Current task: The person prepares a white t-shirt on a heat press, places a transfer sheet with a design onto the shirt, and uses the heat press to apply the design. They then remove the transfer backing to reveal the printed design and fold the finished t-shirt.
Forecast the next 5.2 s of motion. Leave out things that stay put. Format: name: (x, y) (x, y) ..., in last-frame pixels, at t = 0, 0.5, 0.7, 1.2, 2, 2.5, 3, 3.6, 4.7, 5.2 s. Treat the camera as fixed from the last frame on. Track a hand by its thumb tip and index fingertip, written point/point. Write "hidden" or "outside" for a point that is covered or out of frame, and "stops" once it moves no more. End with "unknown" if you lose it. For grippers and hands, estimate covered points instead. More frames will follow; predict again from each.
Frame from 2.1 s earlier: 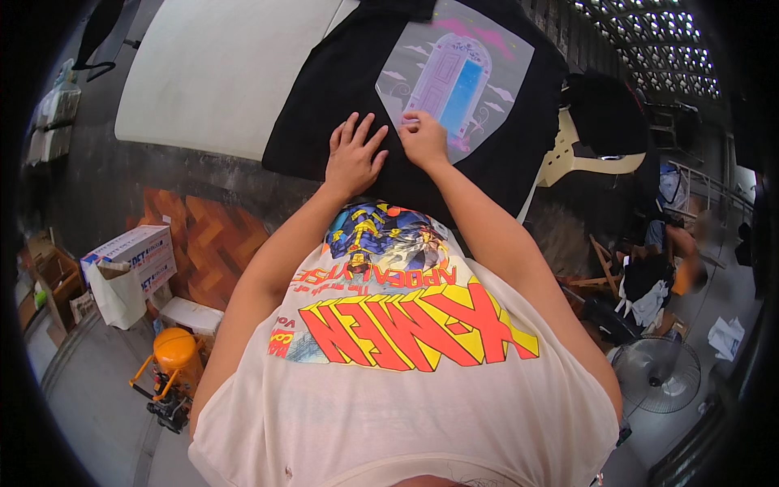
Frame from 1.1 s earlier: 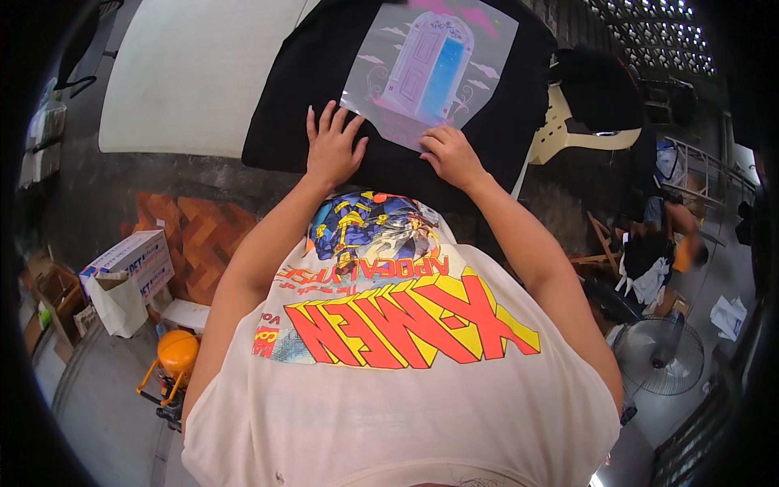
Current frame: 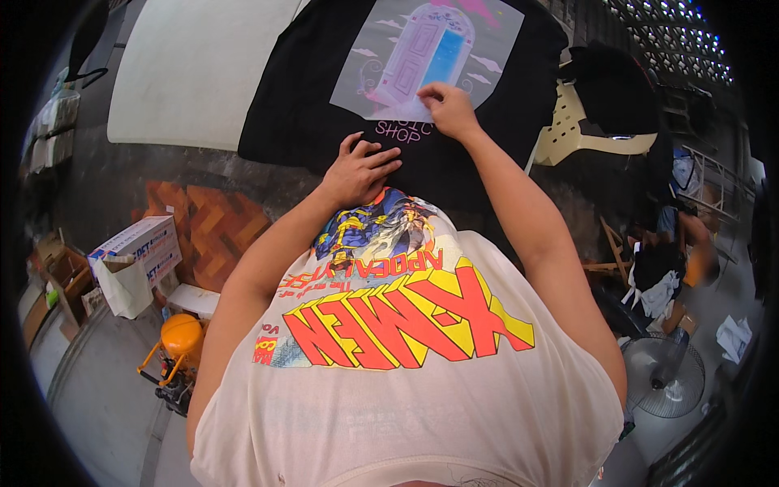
translucent transfer backing film: (426, 58) (427, 54) (427, 48) (428, 47) (420, 68) (419, 72) (418, 71) (418, 72) (419, 73) (421, 53)
left hand: (380, 181)/(398, 165) (380, 180)/(397, 166) (380, 180)/(396, 166) (380, 180)/(396, 166) (342, 83)/(331, 91) (339, 81)/(331, 89) (338, 81)/(331, 89) (338, 82)/(340, 90) (332, 82)/(339, 93) (343, 135)/(330, 105)
right hand: (425, 99)/(421, 92) (433, 70)/(433, 66) (430, 57)/(431, 53) (424, 51)/(425, 46) (410, 141)/(411, 134) (410, 138)/(410, 135) (411, 137)/(410, 134) (411, 137)/(409, 133) (404, 146)/(405, 141) (420, 64)/(421, 58)

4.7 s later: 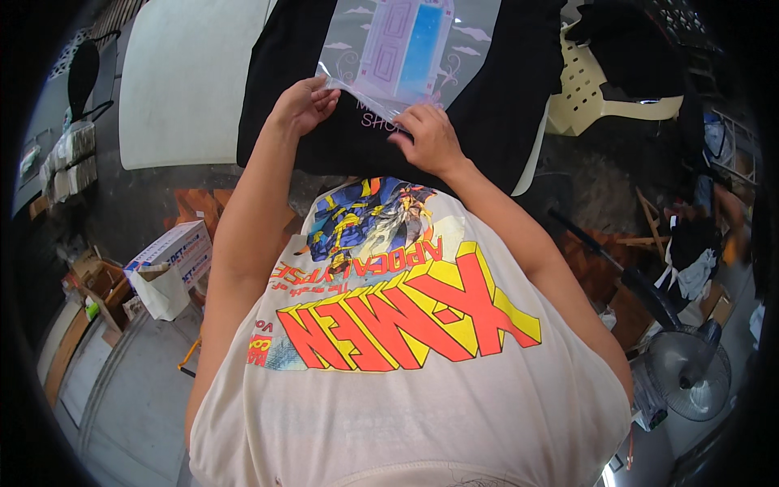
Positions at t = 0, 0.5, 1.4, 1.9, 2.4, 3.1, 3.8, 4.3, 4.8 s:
translucent transfer backing film: (405, 49) (408, 28) (408, 36) (417, 22) (412, 11) (402, 3) (404, 32) (412, 12) outside
left hand: (320, 73)/(330, 82) (340, 123)/(322, 96) (343, 122)/(323, 95) (375, 120)/(361, 86) (379, 128)/(374, 94) (386, 112)/(379, 80) (375, 87)/(367, 48) (360, 77)/(338, 50) (366, 78)/(340, 49)
right hand: (399, 127)/(400, 121) (408, 39)/(409, 33) (423, 32)/(430, 23) (436, 38)/(433, 32) outside outside (421, 143)/(424, 126) (424, 81)/(419, 70) outside

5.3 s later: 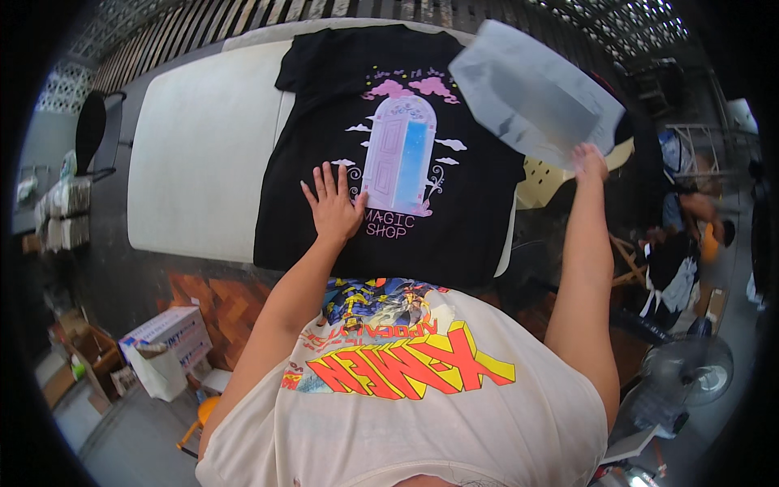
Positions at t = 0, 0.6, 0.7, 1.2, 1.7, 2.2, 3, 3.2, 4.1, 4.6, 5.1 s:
translucent transfer backing film: (536, 95) (497, 391) (464, 402) (455, 420) hidden hidden hidden hidden hidden hidden hidden
white t-shirt: hidden (423, 474) (423, 474) (423, 474) (423, 474) (423, 474) (423, 474) (423, 474) (404, 462) outside outside
left hand: (363, 193)/(339, 166) (307, 87)/(305, 83) (281, 77)/(278, 67) (457, 218)/(469, 198) (438, 366)/(441, 353) (472, 436)/(468, 428) outside outside outside outside outside
right hand: (583, 143)/(587, 141) (447, 422)/(453, 420) (407, 428)/(412, 425) (427, 421)/(430, 420) outside outside outside outside outside outside outside

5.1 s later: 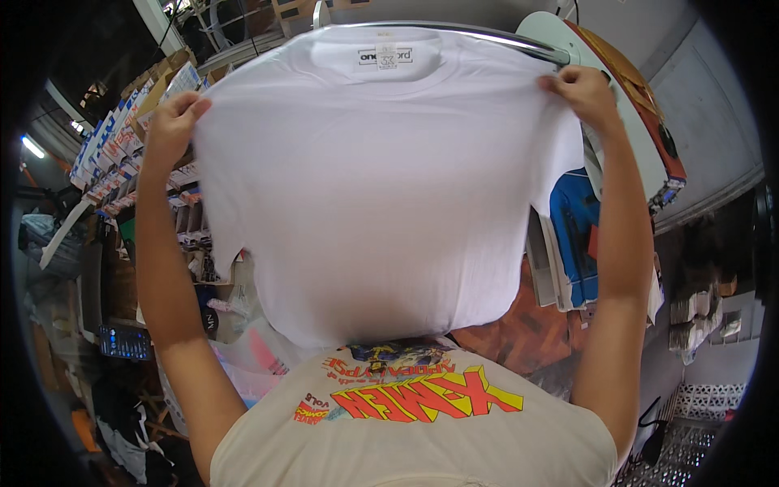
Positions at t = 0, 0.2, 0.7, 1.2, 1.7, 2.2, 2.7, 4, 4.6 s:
white t-shirt: (389, 195) (385, 203) (386, 215) (388, 224) (394, 226) (387, 236) (393, 230) (393, 228) (391, 221)
left hand: (211, 99)/(208, 108) (255, 118)/(252, 120) (296, 137)/(292, 132) (346, 176)/(342, 155) (294, 302)/(302, 303) (288, 308)/(295, 308) (285, 308)/(294, 305) (317, 308)/(321, 305) (300, 162)/(308, 168)
right hand: (545, 84)/(561, 94) (493, 99)/(501, 101) (437, 118)/(446, 113) (412, 176)/(422, 149) (508, 276)/(503, 279) (470, 272)/(473, 263) (509, 272)/(499, 274) (485, 284)/(481, 284) (468, 146)/(461, 153)

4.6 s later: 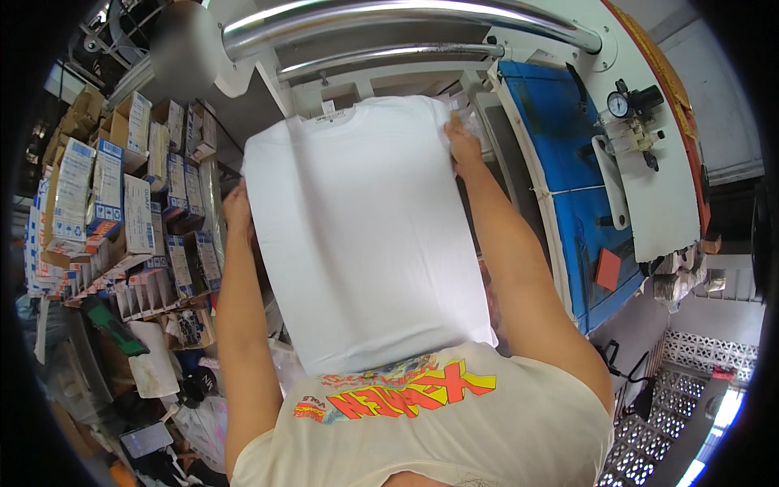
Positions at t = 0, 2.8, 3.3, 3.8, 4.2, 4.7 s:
white t-shirt: (363, 231) (372, 265) stops
transfer sheet with pink and blue door design: (204, 429) (204, 429) (269, 463) (268, 455) outside (305, 319)
black-handled scissors: hidden hidden hidden hidden (617, 130) (486, 270)
left hand: (242, 179)/(253, 181) (281, 456)/(284, 463) (290, 443)/(294, 458) (291, 445)/(294, 450) outside (249, 295)/(232, 277)

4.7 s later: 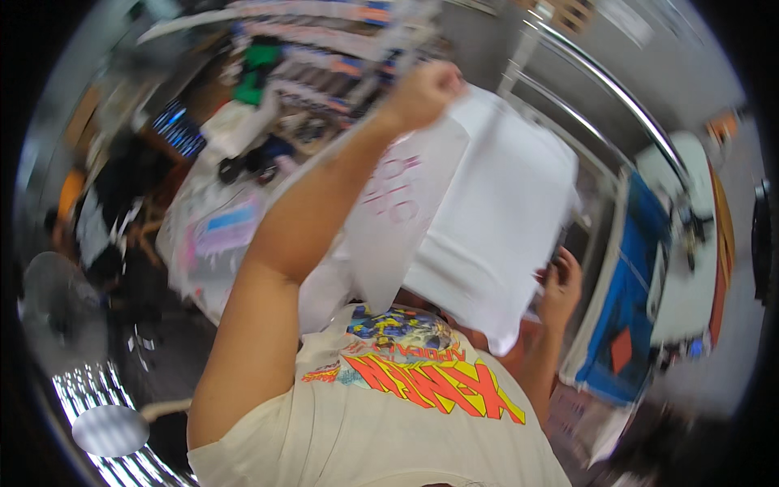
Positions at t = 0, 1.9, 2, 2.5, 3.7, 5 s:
transfer sheet with pink and blue door design: (396, 207) (460, 215) (461, 215) (451, 217) (444, 221) (241, 261)
black-handled scissors: (554, 265) (484, 273) (487, 270) (503, 274) (491, 232) (509, 193)
left hand: (451, 114)/(445, 102) (467, 274)/(478, 272) (466, 277)/(477, 275) (445, 278)/(456, 278) (446, 279)/(461, 277) (195, 310)/(188, 313)
right hand: (552, 269)/(560, 251) (477, 278)/(476, 273) (480, 274)/(481, 268) (503, 290)/(498, 280) (488, 239)/(483, 232) (502, 215)/(514, 190)

